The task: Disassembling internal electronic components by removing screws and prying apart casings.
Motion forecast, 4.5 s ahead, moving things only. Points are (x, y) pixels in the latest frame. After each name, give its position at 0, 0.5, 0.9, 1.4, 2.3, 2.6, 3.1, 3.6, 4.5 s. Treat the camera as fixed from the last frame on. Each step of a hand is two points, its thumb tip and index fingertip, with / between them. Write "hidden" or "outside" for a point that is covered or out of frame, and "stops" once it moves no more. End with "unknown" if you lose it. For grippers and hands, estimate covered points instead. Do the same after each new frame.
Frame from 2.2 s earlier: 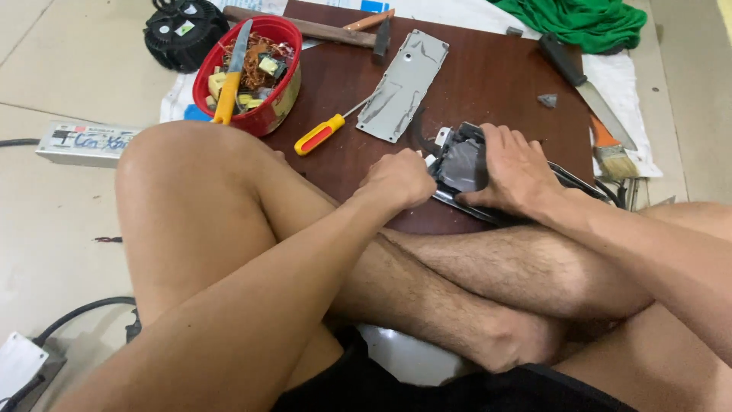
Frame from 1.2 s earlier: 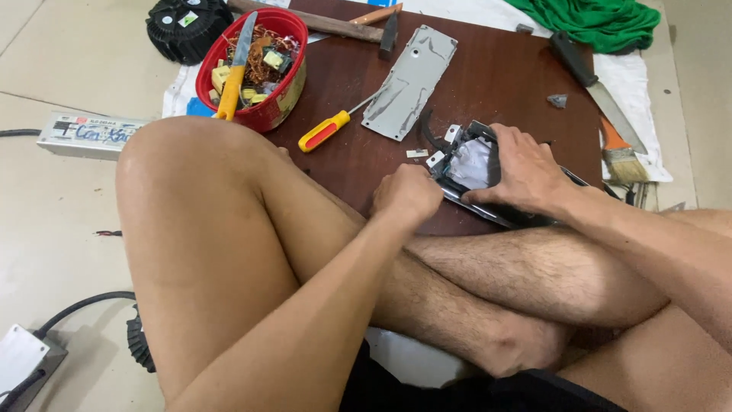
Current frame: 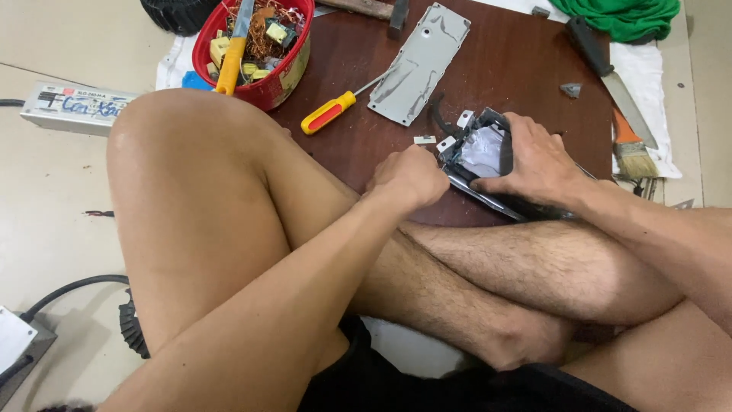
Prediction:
left hand: (430, 177)/(426, 185) (430, 172)/(431, 180) (431, 174)/(435, 183) (437, 161)/(431, 170) (448, 198)/(445, 200) (438, 174)/(438, 180) (440, 188)/(443, 189) (434, 185)/(432, 188) (422, 173)/(430, 179)

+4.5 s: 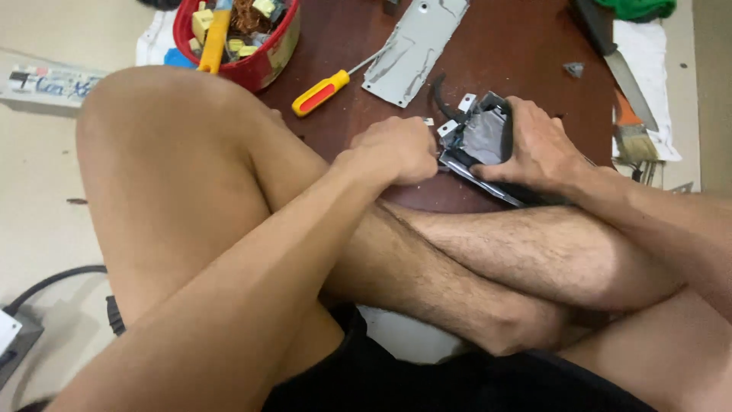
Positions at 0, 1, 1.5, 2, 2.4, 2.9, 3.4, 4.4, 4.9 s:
opened power supply casing with gray potting: (518, 154) (510, 157) (505, 142) (511, 142) (490, 136) (508, 137) (481, 171) (497, 162) (497, 165)
screwdriver with tape-wrapped handle: (439, 154) (387, 103) (404, 86) (408, 87) (406, 88) (417, 108) (406, 159) hidden hidden
left hand: (420, 161)/(427, 167) (400, 102)/(402, 107) (396, 98)/(400, 103) (401, 101)/(406, 108) (397, 101)/(402, 108) (407, 123)/(405, 128) (411, 168)/(401, 166) (417, 135)/(402, 132) (429, 123)/(421, 134)
right hand: (475, 170)/(505, 105) (483, 180)/(503, 117) (496, 172)/(485, 98) (530, 167)/(474, 126) (494, 78)/(518, 110) (467, 150)/(534, 114) (497, 209)/(473, 137) (432, 191)/(460, 124) (431, 194)/(455, 135)

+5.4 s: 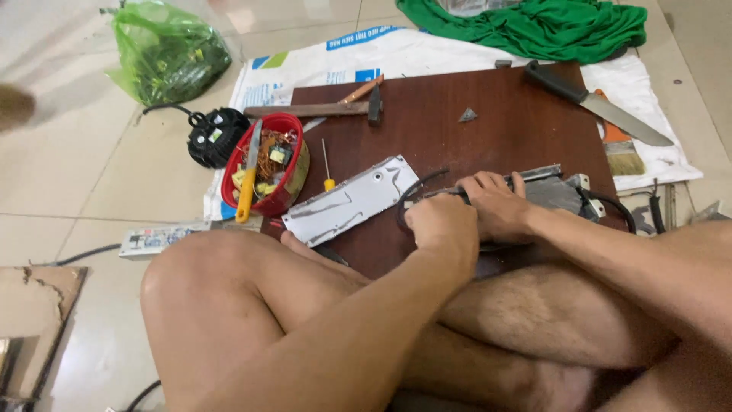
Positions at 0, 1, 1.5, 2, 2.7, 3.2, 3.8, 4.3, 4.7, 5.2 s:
opened power supply casing with gray potting: (515, 209) (518, 208) (504, 208) (498, 209) (505, 208) stops
left hand: (448, 231)/(450, 235) (448, 220)/(443, 223) (371, 194)/(374, 201) (400, 201)/(393, 212) (411, 218)/(411, 221) (420, 225)/(423, 230) (403, 188)/(407, 190) (412, 199)/(410, 200) (411, 209)/(416, 216) (403, 190)/(406, 196)
right hand: (452, 236)/(462, 185) (451, 242)/(459, 182) (447, 248)/(461, 182) (439, 252)/(458, 183) (451, 251)/(462, 183) (449, 250)/(461, 181) (439, 247)/(459, 182) (439, 252)/(458, 185) (443, 252)/(459, 183) (437, 244)/(460, 181)

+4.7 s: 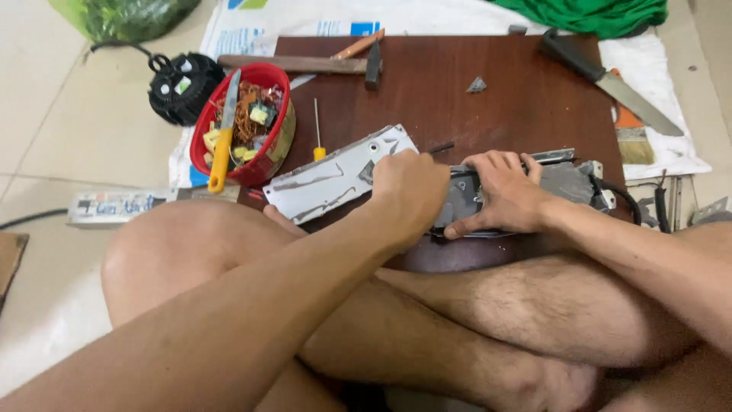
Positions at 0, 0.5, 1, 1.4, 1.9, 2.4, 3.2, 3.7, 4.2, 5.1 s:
opened power supply casing with gray potting: (515, 196) (514, 195) (510, 194) (508, 199) (503, 195) (503, 197) (503, 196) (517, 202) (526, 186) (515, 189)
screwdriver with tape-wrapped handle: hidden hidden (408, 163) (406, 166) (402, 169) hidden hidden (387, 194) (393, 206) (389, 246)
left hand: (418, 191)/(422, 198) (410, 169)/(412, 176) (395, 177)/(395, 177) (419, 173)/(419, 174) (383, 174)/(383, 176) (420, 177)/(418, 168) (417, 189)/(412, 188) (387, 196)/(387, 192) (399, 219)/(388, 201) (348, 159)/(345, 159)
right hand: (447, 238)/(467, 166) (441, 229)/(468, 164) (442, 227)/(467, 162) (452, 235)/(466, 165) (450, 234)/(467, 165) (456, 232)/(467, 166) (454, 230)/(469, 164) (470, 198)/(498, 155) (470, 196)/(478, 154) (468, 188)/(488, 155)

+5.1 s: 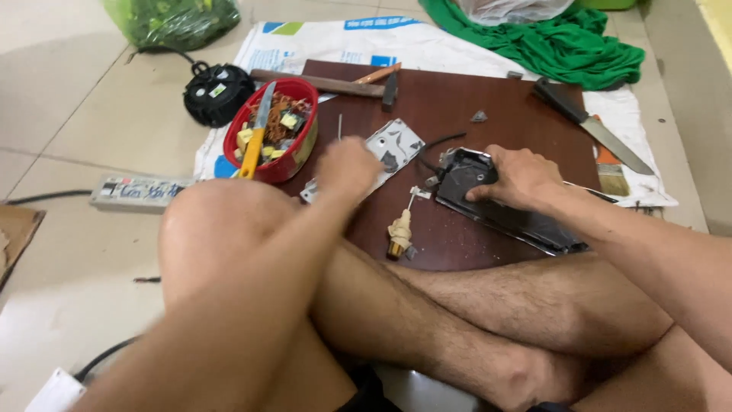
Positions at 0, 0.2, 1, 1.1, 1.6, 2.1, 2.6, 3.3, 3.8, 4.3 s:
yellow and red screwdriver: (340, 128) (339, 128) (398, 202) (391, 201) (411, 212) (417, 218) (434, 221) stops
left hand: (369, 161)/(363, 162) (340, 152)/(332, 156) (411, 210)/(400, 193) (406, 204)/(402, 192) (422, 213)/(418, 197) (424, 219)/(418, 199) stops
right hand: (472, 198)/(491, 172) (469, 199)/(485, 173) (471, 202)/(487, 179) (470, 204)/(484, 178) (469, 210)/(483, 182) stops

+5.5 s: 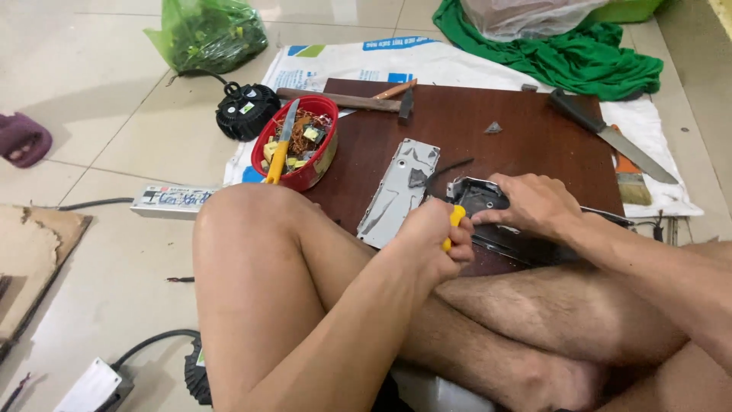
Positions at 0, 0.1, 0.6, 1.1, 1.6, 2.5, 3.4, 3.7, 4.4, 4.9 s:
opened power supply casing with gray potting: (523, 222) (522, 221) (519, 228) (521, 230) (520, 228) (514, 229) (512, 230) (511, 230) (507, 230) (503, 230)
yellow and red screwdriver: (455, 217) (450, 218) (452, 214) (443, 238) (436, 246) (450, 220) (449, 218) (440, 229) (445, 227) (440, 233)
left hand: (441, 203)/(465, 215) (440, 205)/(459, 216) (447, 232)/(448, 248) (469, 237)/(447, 252) (468, 231)/(450, 237) (441, 223)/(434, 247) (439, 229)/(438, 258) (440, 243)/(420, 238) (454, 231)/(424, 239) (446, 249)/(419, 237)
right hand: (475, 219)/(495, 200) (477, 215)/(498, 196) (469, 228)/(470, 205) (469, 233)/(475, 204) (471, 228)/(474, 203) (466, 230)/(470, 199) (466, 234)/(470, 203) (465, 233)/(469, 203) (468, 232)/(471, 203) (460, 236)/(469, 204)

